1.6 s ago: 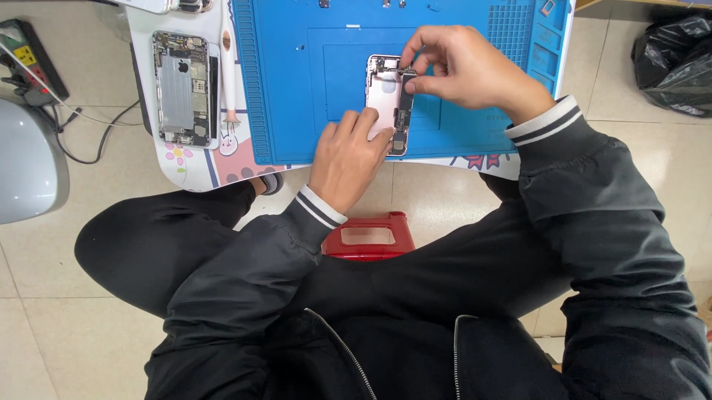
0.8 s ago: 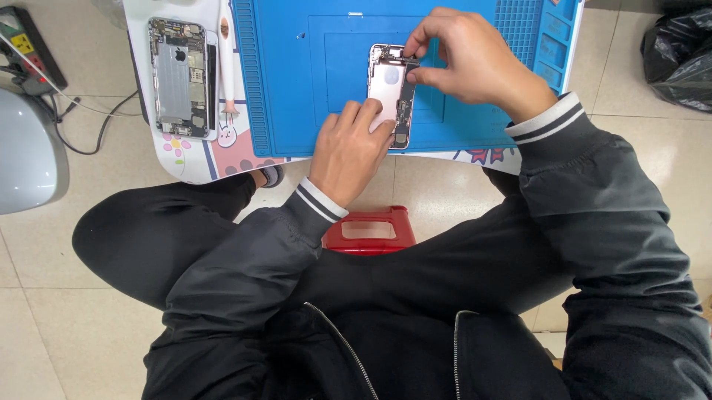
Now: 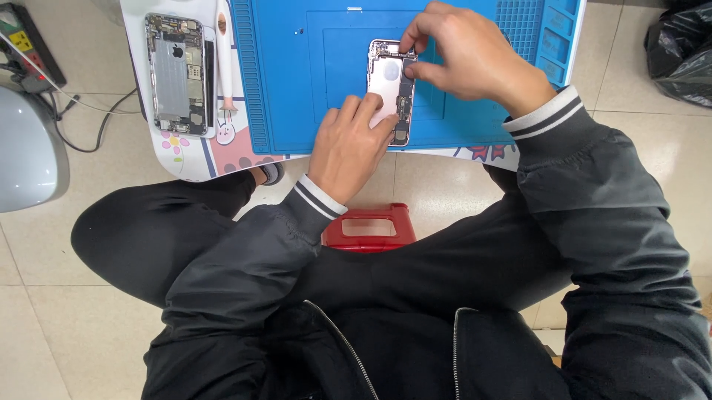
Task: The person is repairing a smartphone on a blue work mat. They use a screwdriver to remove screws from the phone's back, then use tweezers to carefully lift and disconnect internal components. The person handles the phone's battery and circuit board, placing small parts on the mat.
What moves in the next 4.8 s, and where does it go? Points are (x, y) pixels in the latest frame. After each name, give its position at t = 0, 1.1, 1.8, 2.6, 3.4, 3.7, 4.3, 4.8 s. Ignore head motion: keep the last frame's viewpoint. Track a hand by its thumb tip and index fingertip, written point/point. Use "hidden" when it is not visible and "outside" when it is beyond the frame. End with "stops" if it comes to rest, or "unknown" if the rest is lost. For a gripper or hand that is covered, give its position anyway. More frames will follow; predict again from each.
left hand: (386, 131)/(389, 116) (387, 130)/(391, 115) (391, 98)/(373, 56) (405, 95)/(376, 53) stops

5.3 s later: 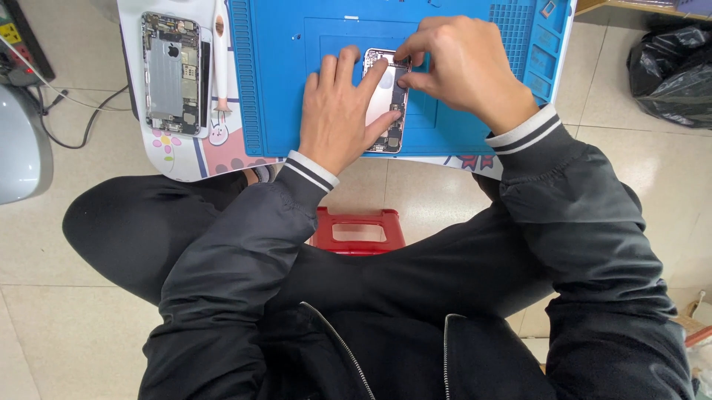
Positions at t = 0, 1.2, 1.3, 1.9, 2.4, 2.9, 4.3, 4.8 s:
left hand: (398, 108)/(379, 63) (405, 113)/(378, 62) (405, 111)/(376, 62) (400, 107)/(376, 63) (403, 124)/(377, 62) (394, 138)/(387, 108) (383, 94)/(395, 82) (390, 76)/(396, 84)
right hand: (402, 77)/(400, 61) (403, 74)/(405, 63) (405, 74)/(405, 63) (404, 75)/(404, 65) (403, 76)/(402, 64) (403, 74)/(402, 61) (388, 129)/(412, 122) (369, 136)/(416, 119)

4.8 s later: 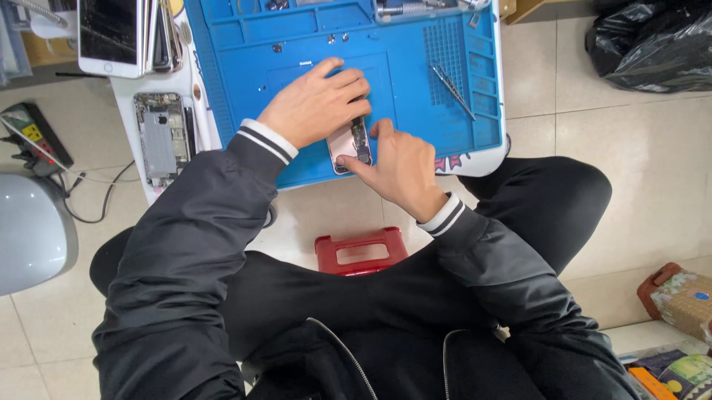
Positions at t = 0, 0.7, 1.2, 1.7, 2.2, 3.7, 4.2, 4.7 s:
rose gold phone housing: (347, 131) (319, 140) (329, 164) (333, 171) (344, 157) (352, 159) (347, 158) (352, 153)
black phone logic board: (359, 129) (337, 142) (317, 153) (320, 160) (332, 148) (339, 148) (334, 144) (340, 141)
left hand: (347, 105)/(354, 110) (318, 136)/(314, 122) (315, 150)/(325, 136) (328, 162)/(328, 143) (338, 149)/(328, 139) (331, 150)/(320, 143) (329, 145)/(314, 136) (336, 143)/(322, 127)
right hand: (340, 159)/(380, 137) (329, 138)/(327, 132) (336, 158)/(326, 147) (333, 161)/(326, 154) (352, 149)/(361, 124) (351, 150)/(376, 133) (346, 147)/(374, 130) (357, 145)/(379, 122)

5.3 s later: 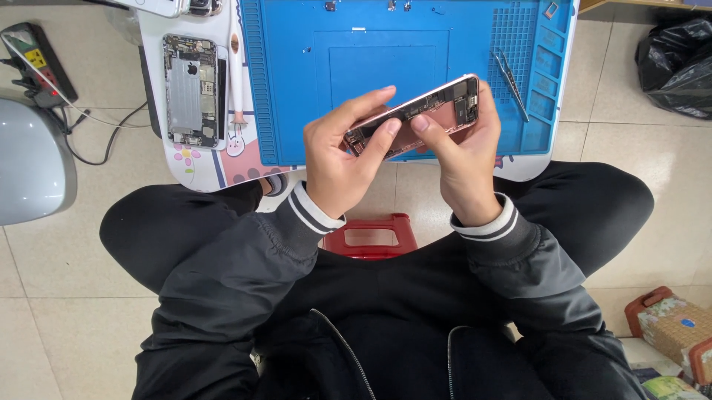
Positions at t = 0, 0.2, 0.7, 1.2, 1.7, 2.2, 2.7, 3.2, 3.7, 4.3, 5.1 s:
rose gold phone housing: (413, 120) (417, 121) (423, 124) (429, 129) (431, 128) (421, 130) (417, 125) (419, 142) (424, 168) (404, 151) (393, 113)
black phone logic board: (398, 113) (402, 115) (407, 118) (413, 123) (411, 120) (401, 122) (400, 116) (408, 132) hidden hidden hidden
left hand: (393, 118)/(394, 92) (396, 123)/(396, 104) (395, 128)/(391, 116) (401, 135)/(397, 123) (403, 135)/(397, 116) (402, 134)/(402, 111) (401, 125)/(398, 106) (409, 136)/(412, 121) (419, 171)/(428, 159) (393, 143)/(394, 140) (382, 109)/(384, 107)
right hand: (416, 116)/(448, 94) (408, 121)/(422, 97) (406, 129)/(425, 100) (415, 127)/(438, 101) (411, 125)/(431, 104) (403, 124)/(412, 116) (405, 122)/(406, 116) (423, 139)/(446, 96) (424, 172)/(438, 161) (405, 145)/(423, 145) (395, 106)/(413, 104)

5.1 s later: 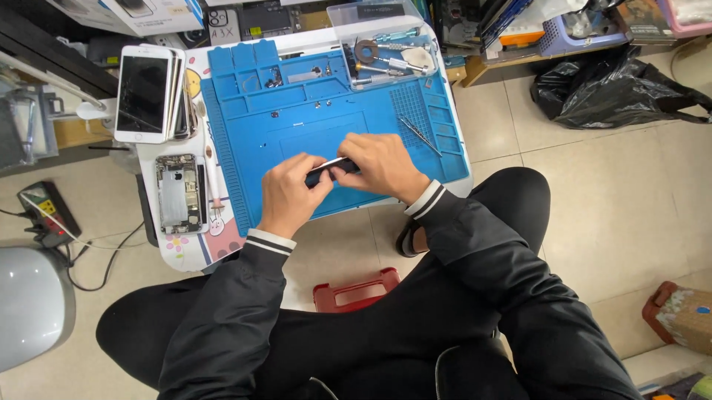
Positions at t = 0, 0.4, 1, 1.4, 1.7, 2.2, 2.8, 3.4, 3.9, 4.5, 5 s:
rose gold phone housing: (333, 171) (331, 165) (326, 153) (328, 156) (329, 157) (326, 155) (331, 160) (323, 158) (321, 160) (300, 163) (297, 163)
left hand: (324, 170)/(326, 168) (323, 164)/(326, 161) (321, 152)/(325, 147) (323, 157)/(326, 151) (324, 156)/(327, 151) (323, 149)/(311, 127) (321, 150)/(310, 129) (315, 148)/(306, 133) (315, 146)/(308, 136) (303, 142)/(287, 139) (302, 139)/(289, 133)
right hand: (333, 166)/(345, 161) (331, 160)/(341, 158) (329, 154)/(329, 148) (333, 154)/(333, 149) (333, 155)/(334, 150) (338, 148)/(344, 151) (343, 154)/(344, 160) (340, 154)/(340, 160) (340, 152)/(337, 161) (410, 83)/(404, 83) (433, 82)/(439, 78)

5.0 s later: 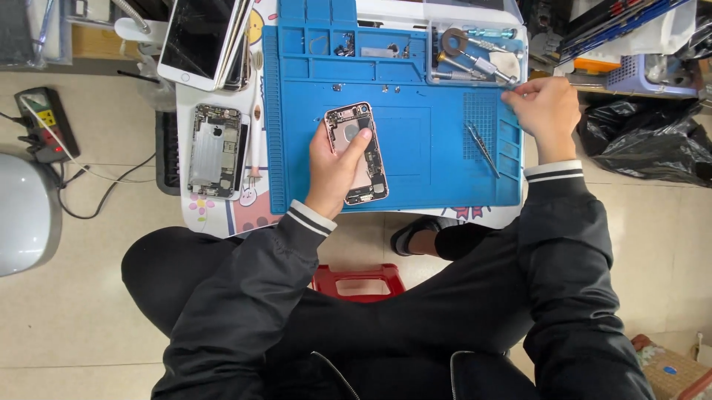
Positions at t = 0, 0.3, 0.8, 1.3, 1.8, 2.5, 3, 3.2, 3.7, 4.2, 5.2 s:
rose gold phone housing: (356, 153) (359, 154) (363, 155) (377, 159) (376, 159) (376, 160) (374, 150) (379, 150) (376, 147) (385, 159) (386, 161)
black phone logic board: (370, 146) (373, 146) (377, 149) (393, 154) (392, 155) (392, 155) (386, 140) (384, 136) (378, 133) (387, 148) (390, 149)
small SIM card tray: (513, 98) (514, 99) (493, 102) (414, 153) (407, 154) (406, 153) (528, 105) (519, 97) (508, 95) stops
left hand: (370, 130)/(355, 118) (368, 128)/(360, 112) (373, 134)/(367, 117) (394, 144)/(380, 114) (392, 149)/(378, 118) (394, 150)/(378, 119) (381, 134)/(365, 126) (380, 131)/(362, 134) (372, 129)/(365, 113) (384, 146)/(375, 128) (388, 150)/(380, 135)
right hand: (510, 96)/(517, 93) (504, 97)/(511, 99) (498, 99)/(504, 103) (414, 155)/(409, 151) (406, 156)/(401, 152) (404, 156)/(399, 155) (530, 110)/(528, 110) (524, 93)/(520, 91) (467, 121)/(459, 120) (390, 160)/(392, 150) (398, 160)/(400, 154)

